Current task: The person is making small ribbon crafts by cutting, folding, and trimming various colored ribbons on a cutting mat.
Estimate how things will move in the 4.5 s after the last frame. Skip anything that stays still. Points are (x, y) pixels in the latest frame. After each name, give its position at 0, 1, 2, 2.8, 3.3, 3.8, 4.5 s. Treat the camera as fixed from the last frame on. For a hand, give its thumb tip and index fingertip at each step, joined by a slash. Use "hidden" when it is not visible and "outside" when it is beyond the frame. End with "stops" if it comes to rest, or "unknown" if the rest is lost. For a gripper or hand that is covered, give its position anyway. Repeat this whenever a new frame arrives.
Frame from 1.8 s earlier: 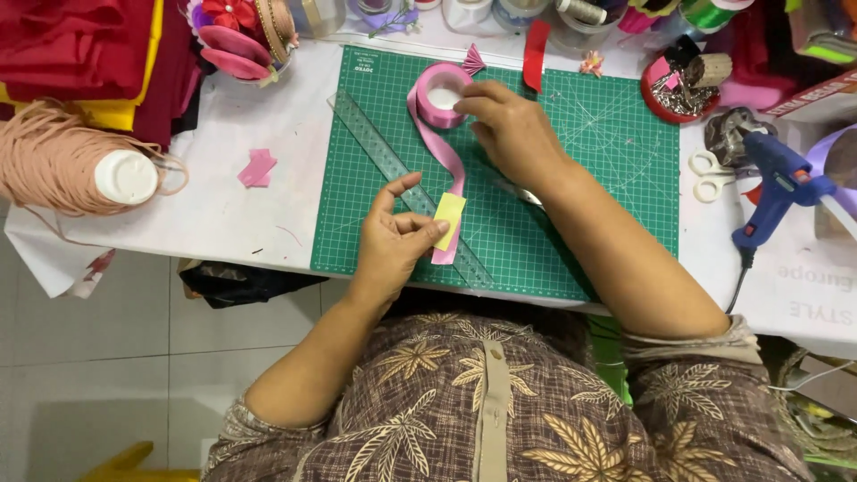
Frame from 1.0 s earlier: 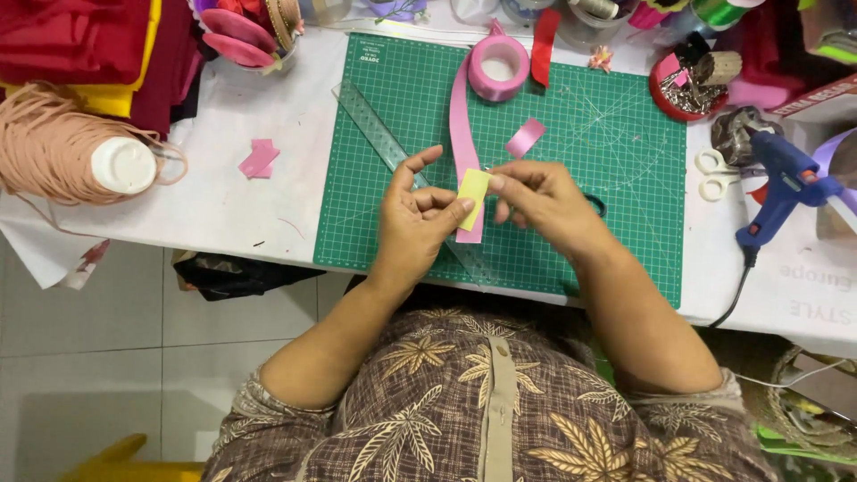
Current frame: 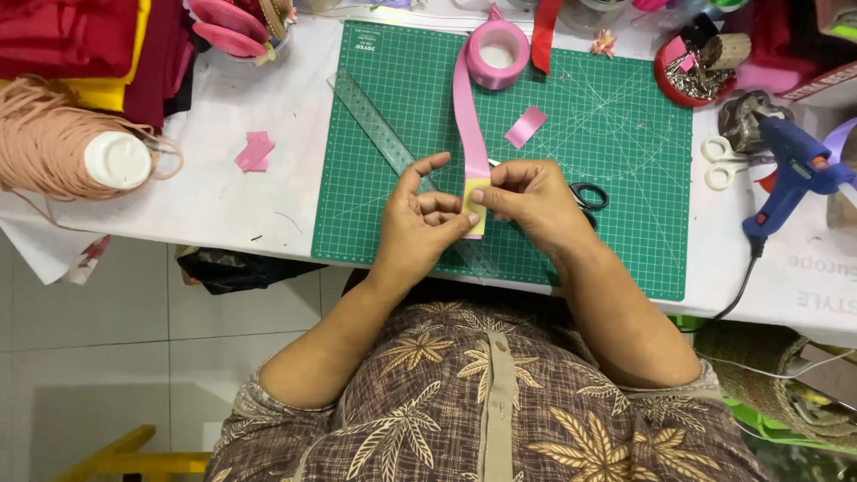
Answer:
yellow card template: (474, 206) (473, 213) (455, 211) (441, 201) (444, 203) stops
black-handled scissors: (577, 198) (577, 198) (562, 192) (561, 222) (536, 210) stops
left hand: (478, 220)/(445, 157) (476, 226)/(445, 162) (460, 212)/(437, 150) (446, 199)/(428, 131) (450, 199)/(433, 135) (453, 203)/(439, 136) (455, 203)/(441, 138)
right hand: (468, 197)/(474, 192) (466, 198)/(474, 194) (592, 221)/(591, 200) (577, 258)/(580, 249) (558, 243)/(548, 241) (549, 241)/(549, 236) (553, 243)/(555, 235)

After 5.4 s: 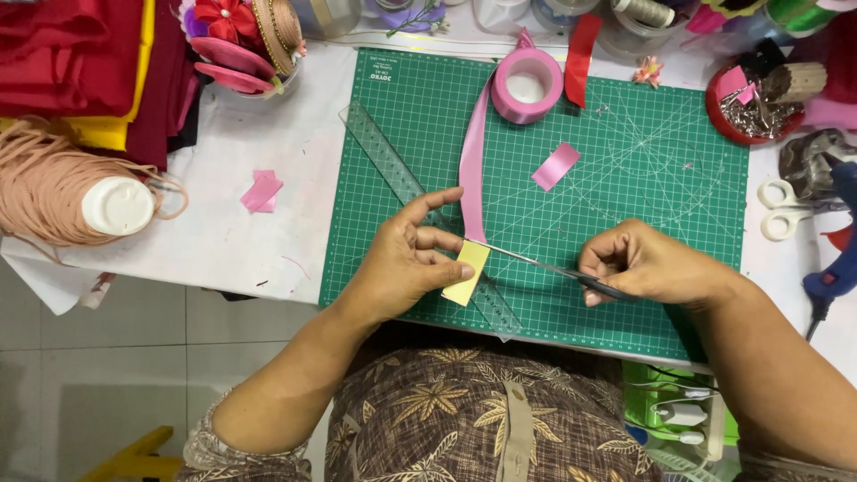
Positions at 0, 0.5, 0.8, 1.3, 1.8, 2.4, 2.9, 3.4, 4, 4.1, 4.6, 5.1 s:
yellow card template: (465, 272) (465, 276) (466, 267) (565, 208) (598, 187) (558, 213) (497, 236) (495, 234) (492, 245) stops
black-handled scissors: (569, 273) (567, 275) (579, 257) (631, 256) stops
short pink ribbon piece: hidden hidden hidden (542, 231) (590, 186) stops
left hand: (472, 272)/(461, 194) (473, 277)/(460, 197) (472, 267)/(457, 192) (572, 210)/(552, 124) (530, 137)/(530, 97) (480, 187)/(474, 180) (489, 233)/(481, 167) (492, 242)/(465, 186) (491, 263)/(462, 189) (489, 265)/(460, 189) (490, 259)/(462, 188) (490, 240)/(459, 175)
right hand: (584, 297)/(590, 295) (584, 294)/(595, 298) (612, 285)/(611, 255) (602, 228)/(603, 203) (612, 179)/(619, 176) (571, 203)/(577, 195) (505, 219)/(506, 215) (499, 222)/(500, 203) (494, 225)/(496, 196) stops

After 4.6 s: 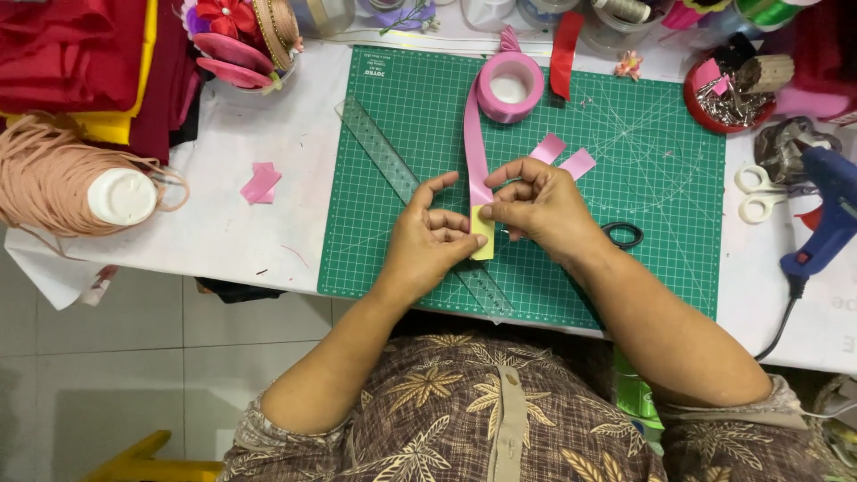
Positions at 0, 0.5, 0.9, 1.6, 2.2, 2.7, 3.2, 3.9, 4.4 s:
yellow card template: (482, 232) (480, 231) (478, 230) (467, 219) (465, 228) (467, 231) stops
black-handled scissors: (612, 234) (612, 234) (612, 234) (587, 246) (588, 247) (564, 239) (552, 228) stops
left hand: (481, 243)/(454, 177) (481, 225)/(451, 164) (479, 222)/(455, 169) (469, 208)/(471, 180) (471, 215)/(478, 181) (473, 218)/(477, 183) (475, 222)/(483, 198) stops
right hand: (481, 214)/(484, 183) (480, 211)/(484, 182) (495, 216)/(497, 187) (627, 268)/(631, 248) (610, 270)/(603, 277) (581, 268)/(573, 258) (573, 257)/(566, 249) (574, 257)/(571, 248) (577, 250)/(575, 250)

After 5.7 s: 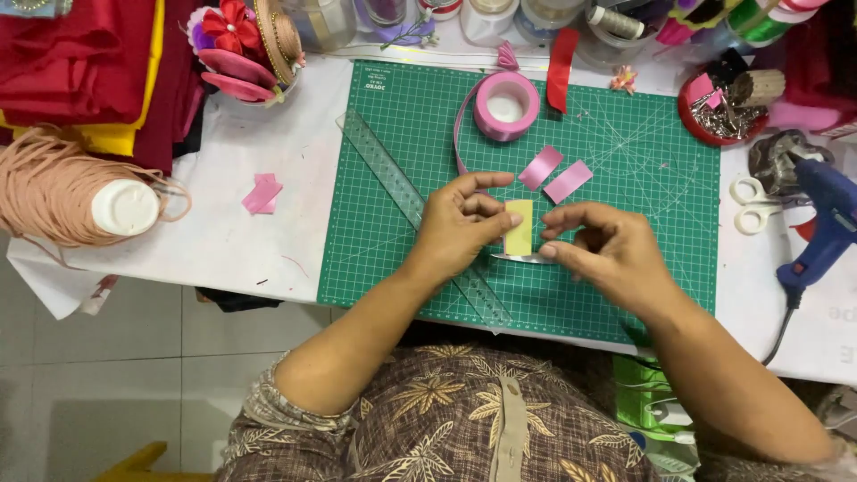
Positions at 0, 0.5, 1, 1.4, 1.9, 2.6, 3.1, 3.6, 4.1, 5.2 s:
pink ribbon roll: (506, 106) (506, 106) (506, 106) (514, 126) (502, 84) stops
yellow card template: (518, 228) (581, 169) (594, 164) (505, 183) (517, 226) (499, 228) (499, 226) (498, 228) (496, 231) (479, 257)
black-handled scissors: (538, 258) (538, 258) (538, 258) (538, 258) (538, 258) (538, 258) (538, 258) (538, 258) (538, 258) (575, 264)
left hand: (518, 220)/(511, 177) (465, 168)/(441, 132) (470, 174)/(457, 187) (470, 234)/(480, 220) (488, 232)/(483, 187) (480, 216)/(478, 171) (493, 241)/(462, 176) (494, 247)/(465, 178) (495, 244)/(464, 180) (486, 236)/(464, 166)
right hand: (544, 252)/(544, 224) (582, 170)/(584, 169) (593, 162)/(599, 158) (511, 179)/(504, 176) (521, 225)/(520, 201) (501, 228)/(506, 223) (499, 223)/(507, 219) (502, 224)/(507, 222) (497, 227)/(504, 225) (611, 285)/(611, 252)

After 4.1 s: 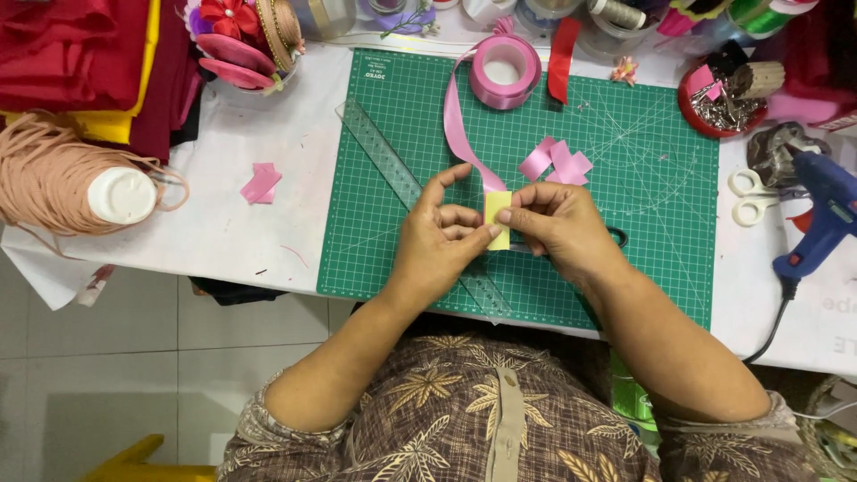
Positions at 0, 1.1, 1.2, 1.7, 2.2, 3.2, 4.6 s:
yellow card template: (497, 220) (480, 245) (479, 247) (465, 248) (468, 252) (462, 251) (476, 219)
black-handled scissors: (522, 248) (576, 251) (577, 253) (578, 274) (570, 278) (558, 257) (551, 256)
left hand: (496, 232)/(465, 168) (487, 223)/(466, 153) (487, 226)/(466, 151) (478, 227)/(463, 140) (484, 228)/(470, 140) (478, 228)/(466, 142) (482, 198)/(450, 134)
right hand: (498, 216)/(505, 214) (610, 274)/(610, 242) (614, 271)/(614, 248) (594, 297)/(605, 290) (585, 310)/(566, 296) (566, 288)/(574, 272) (579, 273)/(578, 250)

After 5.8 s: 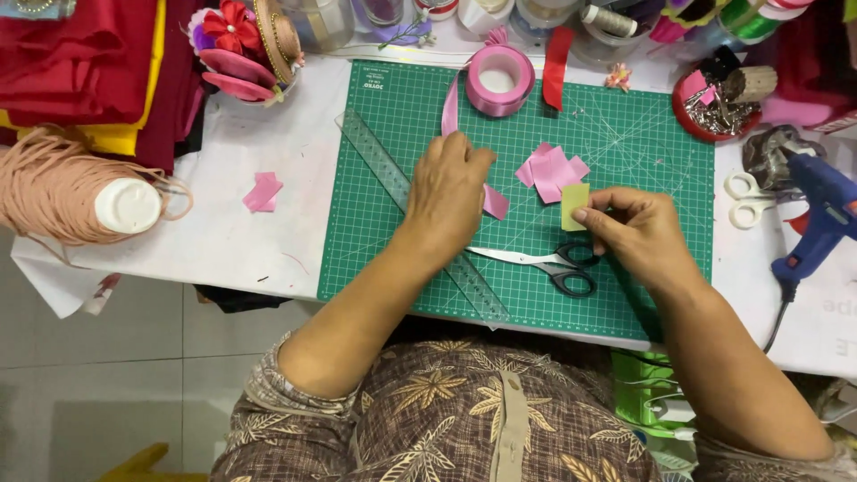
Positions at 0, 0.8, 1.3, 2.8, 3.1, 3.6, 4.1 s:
yellow card template: (574, 208) (494, 205) (493, 205) (485, 206) (467, 212) (437, 216) (429, 223)
black-handled scissors: (546, 261) (546, 261) (546, 261) (546, 261) (543, 261) (556, 268) (557, 247)
left hand: (473, 180)/(489, 161) (478, 206)/(461, 152) (482, 195)/(462, 145) (485, 194)/(442, 138) (466, 200)/(434, 144) (446, 202)/(440, 173) (440, 211)/(445, 180)
right hand: (576, 213)/(577, 210) (498, 213)/(501, 197) (492, 211)/(497, 209) (490, 230)/(494, 227) (578, 282)/(572, 266) (599, 290)/(594, 268) (574, 277)/(566, 267)

